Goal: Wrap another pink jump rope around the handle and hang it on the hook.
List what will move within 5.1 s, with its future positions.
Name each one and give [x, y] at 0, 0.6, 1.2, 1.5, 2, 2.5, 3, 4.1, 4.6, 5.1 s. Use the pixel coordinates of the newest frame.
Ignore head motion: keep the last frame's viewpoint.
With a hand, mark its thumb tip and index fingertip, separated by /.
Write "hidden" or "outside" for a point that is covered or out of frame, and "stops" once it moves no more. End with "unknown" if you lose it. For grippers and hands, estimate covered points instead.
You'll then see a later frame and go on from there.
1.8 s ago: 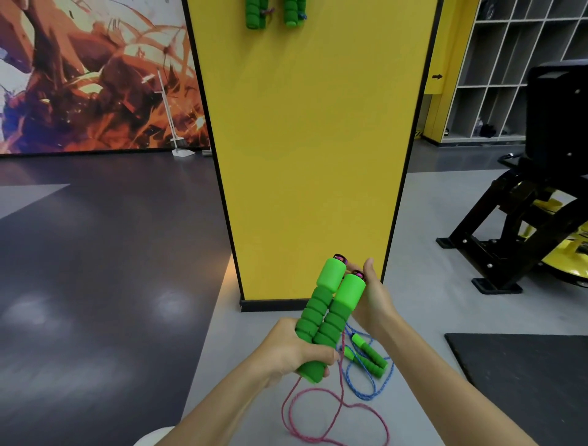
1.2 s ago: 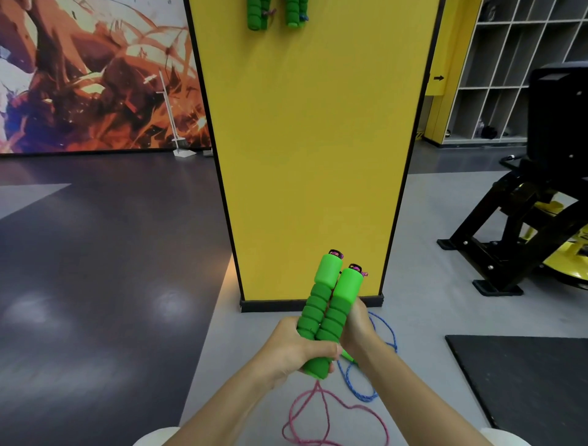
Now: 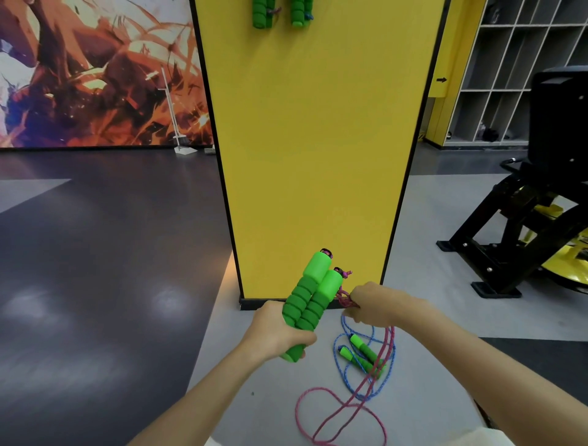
pink jump rope with green handles: [311, 302] [299, 292] [325, 321] [330, 329] [332, 315] [315, 297] [311, 291] [317, 308] [322, 315] [324, 287]
left hand: [310, 340]/[304, 331] [304, 329]/[300, 323] [308, 360]/[304, 345] [310, 368]/[310, 348] [322, 360]/[320, 344] [322, 334]/[315, 324] [313, 326]/[302, 319] [285, 330]/[280, 310] [293, 345]/[291, 328] [314, 330]/[310, 312]
right hand: [342, 308]/[360, 314] [343, 303]/[353, 312] [332, 288]/[338, 283] [334, 271]/[341, 274] [338, 280]/[337, 288] [343, 286]/[342, 302] [347, 283]/[353, 306] [343, 283]/[347, 274] [331, 271]/[344, 278] [325, 274]/[337, 279]

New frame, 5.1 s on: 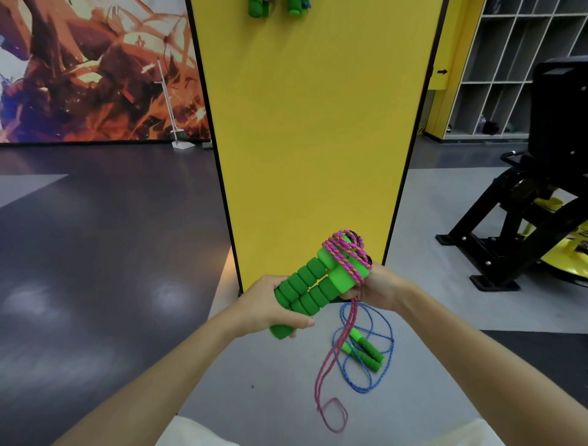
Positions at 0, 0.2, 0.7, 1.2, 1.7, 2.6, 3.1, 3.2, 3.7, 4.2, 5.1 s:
pink jump rope with green handles: [322, 281] [319, 277] [302, 273] [300, 272] [312, 286] [328, 281] [312, 264] [311, 265] [305, 259] [309, 278] [336, 313]
left hand: [312, 324]/[308, 306] [320, 319]/[315, 305] [310, 304]/[300, 298] [297, 306]/[283, 296] [292, 322]/[284, 310] [315, 321]/[308, 304] [315, 300]/[304, 293] [315, 299]/[305, 292] [311, 294]/[296, 287] [304, 316]/[293, 304] [308, 341]/[301, 321]
right hand: [323, 268]/[335, 273] [334, 272]/[340, 268] [339, 266]/[343, 288] [333, 278]/[348, 278] [328, 247]/[343, 254] [334, 271]/[328, 276] [337, 266]/[342, 285] [336, 267]/[341, 288] [339, 259]/[345, 282] [335, 281]/[344, 280] [324, 266]/[346, 276]

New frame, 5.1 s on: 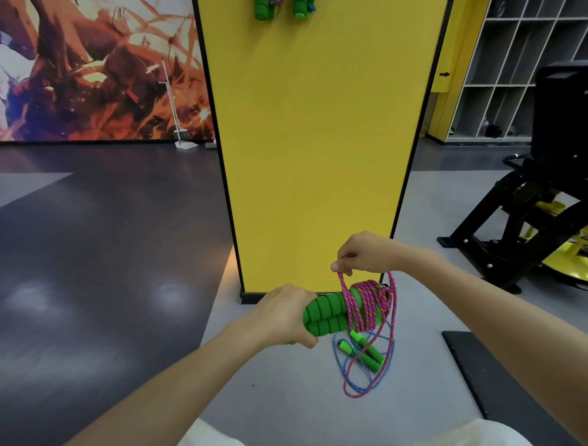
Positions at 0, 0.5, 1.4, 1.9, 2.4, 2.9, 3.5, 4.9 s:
pink jump rope with green handles: [338, 312] [343, 306] [325, 266] [320, 263] [315, 272] [333, 304] [342, 294] [313, 264]
left hand: [310, 339]/[304, 319] [325, 342]/[323, 323] [325, 303]/[317, 294] [315, 299]/[302, 288] [301, 303]/[289, 287] [306, 322]/[299, 303] [319, 317]/[307, 300] [308, 297]/[290, 284]
right hand: [327, 265]/[348, 275] [344, 291]/[348, 305] [339, 274]/[339, 292] [337, 274]/[346, 298] [331, 269]/[351, 277] [325, 253]/[345, 264] [330, 267]/[344, 282] [331, 276]/[341, 302]

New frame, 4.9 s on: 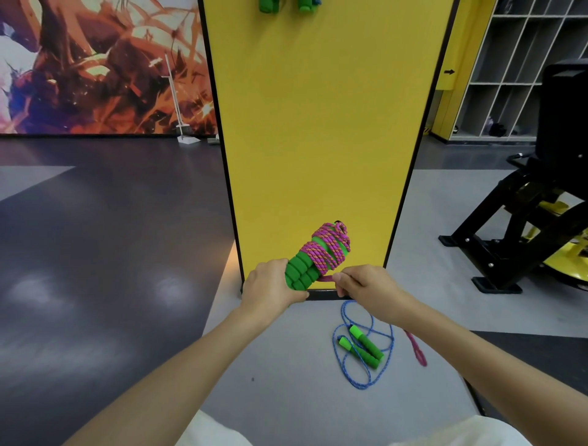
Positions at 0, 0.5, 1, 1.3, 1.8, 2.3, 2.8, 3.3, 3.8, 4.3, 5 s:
pink jump rope with green handles: [314, 259] [318, 279] [350, 298] [357, 294] [339, 252] [306, 252] [304, 251] [295, 249] [306, 255] [316, 250] [310, 249]
left hand: [309, 292]/[292, 279] [301, 304]/[289, 288] [324, 308]/[321, 287] [334, 319]/[324, 298] [349, 295]/[342, 283] [322, 267]/[321, 273] [318, 261]/[320, 267] [311, 251]/[320, 260] [322, 272]/[320, 270] [332, 267]/[329, 264] [314, 255]/[336, 265]
right hand: [332, 271]/[342, 297] [325, 271]/[343, 273] [321, 260]/[342, 272] [331, 266]/[347, 284] [337, 282]/[346, 290] [332, 282]/[336, 285] [347, 257]/[348, 265] [322, 285]/[327, 282] [332, 263]/[341, 267] [345, 252]/[351, 253] [320, 302]/[342, 283]

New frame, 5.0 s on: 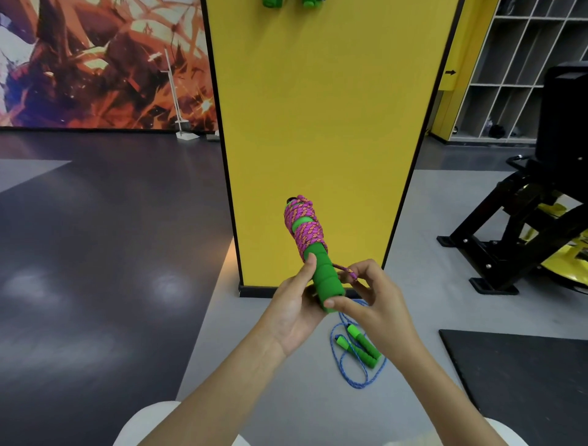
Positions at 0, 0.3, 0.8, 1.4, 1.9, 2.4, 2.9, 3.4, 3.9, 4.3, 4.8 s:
pink jump rope with green handles: [312, 248] [313, 245] [296, 264] [295, 253] [301, 249] [316, 246] [321, 249] [328, 251] [331, 258] [337, 265] [338, 274]
left hand: [316, 255]/[338, 265] [328, 264]/[337, 264] [327, 277]/[329, 273] [325, 266]/[324, 264] [328, 267]/[322, 262] [337, 270]/[340, 262] [337, 279]/[344, 268] [342, 285]/[345, 272] [341, 286]/[346, 279] [349, 294]/[348, 289] [345, 315]/[349, 301]
right hand: [322, 302]/[344, 283] [319, 304]/[344, 291] [328, 304]/[345, 288] [334, 291]/[347, 292] [336, 289]/[341, 293] [329, 281]/[335, 278] [328, 294]/[337, 272] [327, 300]/[338, 274] [325, 303]/[352, 263] [337, 294]/[347, 295] [338, 299]/[348, 299]

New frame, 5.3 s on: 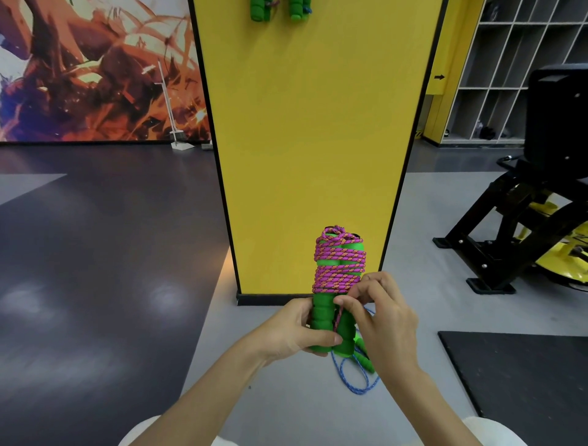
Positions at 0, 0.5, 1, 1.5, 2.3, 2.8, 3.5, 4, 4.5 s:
pink jump rope with green handles: [336, 286] [335, 280] [326, 272] [320, 255] [324, 189] [327, 57] outside outside outside
left hand: [342, 339]/[348, 317] [343, 328]/[348, 301] [334, 312]/[336, 291] [325, 286]/[328, 272] [331, 213]/[331, 205] [333, 84]/[334, 79] outside outside outside
right hand: [338, 292]/[351, 299] [337, 296]/[348, 270] [327, 284]/[329, 268] [321, 262]/[323, 252] [328, 187]/[329, 186] [334, 42]/[332, 52] outside outside outside

